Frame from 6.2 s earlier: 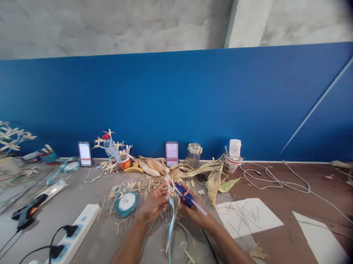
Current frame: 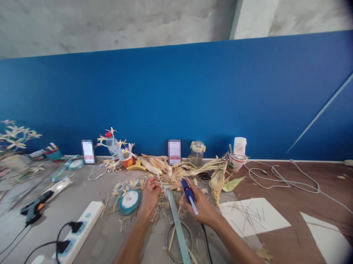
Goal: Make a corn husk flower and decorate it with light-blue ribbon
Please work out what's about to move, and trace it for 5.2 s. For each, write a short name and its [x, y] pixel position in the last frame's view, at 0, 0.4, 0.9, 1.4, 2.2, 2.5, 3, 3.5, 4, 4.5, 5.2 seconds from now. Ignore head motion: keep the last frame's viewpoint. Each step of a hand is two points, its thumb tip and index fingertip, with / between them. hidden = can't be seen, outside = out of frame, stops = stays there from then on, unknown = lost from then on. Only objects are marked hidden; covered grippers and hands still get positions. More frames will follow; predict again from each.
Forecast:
blue hot glue gun: [188, 192] [192, 195] [198, 187] stops
corn husk flower sprig: [162, 184] [164, 184] [167, 187] [170, 188] [172, 188] stops
light-blue ribbon strip: [177, 222] [175, 222] [175, 222] [190, 228] [189, 228] [191, 229] stops
left hand: [162, 185]/[158, 179] [165, 185]/[160, 178] [168, 188]/[164, 180] [170, 191]/[167, 182] [173, 194]/[171, 185] [171, 191]/[172, 188] [173, 193]/[172, 194] stops
right hand: [183, 201]/[186, 177] [194, 204]/[196, 182] [172, 192]/[169, 188] [174, 194]/[172, 187] [173, 186]/[175, 189] [176, 189]/[176, 188] stops

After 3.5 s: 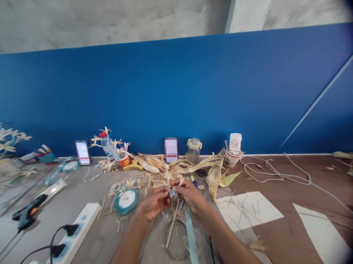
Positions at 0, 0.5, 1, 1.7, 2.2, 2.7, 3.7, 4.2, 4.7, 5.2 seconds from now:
light-blue ribbon strip: [189, 227] [191, 227] [191, 227] [190, 228] [189, 228] [195, 222] [198, 203] [201, 215] [169, 190] [168, 189]
left hand: [170, 193]/[169, 192] [172, 194]/[171, 193] [171, 194]/[171, 191] [171, 193]/[170, 192] [171, 193]/[171, 191] [166, 189]/[164, 187] [168, 195]/[165, 193] [166, 192]/[163, 191] [168, 193]/[165, 192] [166, 189]/[165, 185]
right hand: [174, 189]/[171, 185] [174, 188]/[173, 184] [175, 187]/[173, 184] [174, 188]/[173, 184] [172, 186]/[173, 184] [178, 202]/[173, 193] [181, 170]/[186, 175] [187, 182]/[177, 172] [173, 187]/[167, 187] [173, 193]/[167, 195]

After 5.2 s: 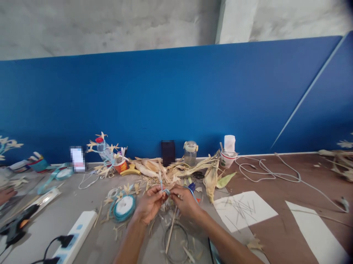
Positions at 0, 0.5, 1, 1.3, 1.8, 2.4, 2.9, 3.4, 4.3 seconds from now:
light-blue ribbon strip: [167, 193] [195, 204] [194, 204] [171, 191] [175, 191] [176, 192] [168, 192] stops
right hand: [171, 196]/[165, 199] [178, 164]/[173, 156] [176, 167]/[172, 163] [168, 196]/[161, 189] [169, 190]/[167, 191] [171, 189]/[170, 194] [170, 191]/[170, 194] stops

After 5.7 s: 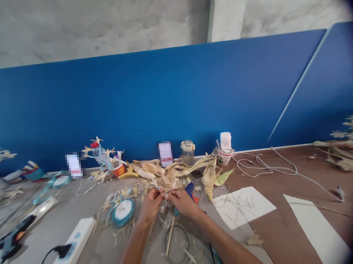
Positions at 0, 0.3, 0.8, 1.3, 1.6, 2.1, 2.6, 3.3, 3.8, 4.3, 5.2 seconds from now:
light-blue ribbon strip: [176, 212] [202, 225] [201, 202] [211, 208] [204, 198] [203, 201] [203, 201] [203, 201] [201, 200] [196, 211] [191, 222]
right hand: [167, 196]/[169, 204] [171, 207]/[176, 210] [198, 166]/[189, 168] [189, 178]/[183, 176] [171, 197]/[163, 189] [169, 194]/[166, 197] [170, 190]/[167, 194] [167, 191]/[166, 192] [168, 198]/[171, 205] [189, 184]/[189, 191] [169, 193]/[165, 177]

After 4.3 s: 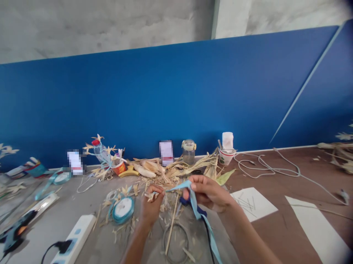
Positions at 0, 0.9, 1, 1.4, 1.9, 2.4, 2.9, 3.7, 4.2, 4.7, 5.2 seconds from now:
light-blue ribbon strip: [197, 210] [191, 221] [191, 223] [193, 228] [194, 231] [193, 231] [193, 232] [189, 228] [186, 227] [181, 220] [204, 211]
left hand: [165, 191]/[162, 194] [163, 191]/[158, 193] [164, 191]/[158, 194] [164, 191]/[157, 193] [163, 191]/[158, 193] [165, 194]/[164, 189] [167, 193]/[167, 191] [164, 190]/[164, 190] [164, 190]/[166, 190] [168, 194]/[171, 193] [168, 195]/[171, 198]
right hand: [190, 184]/[190, 191] [169, 192]/[166, 176] [168, 193]/[165, 181] [168, 191]/[168, 191] [169, 190]/[169, 192] [170, 190]/[169, 193] [169, 193]/[169, 197] [168, 194]/[168, 195] [174, 196]/[174, 203] [181, 183]/[181, 188] [186, 175]/[188, 177]

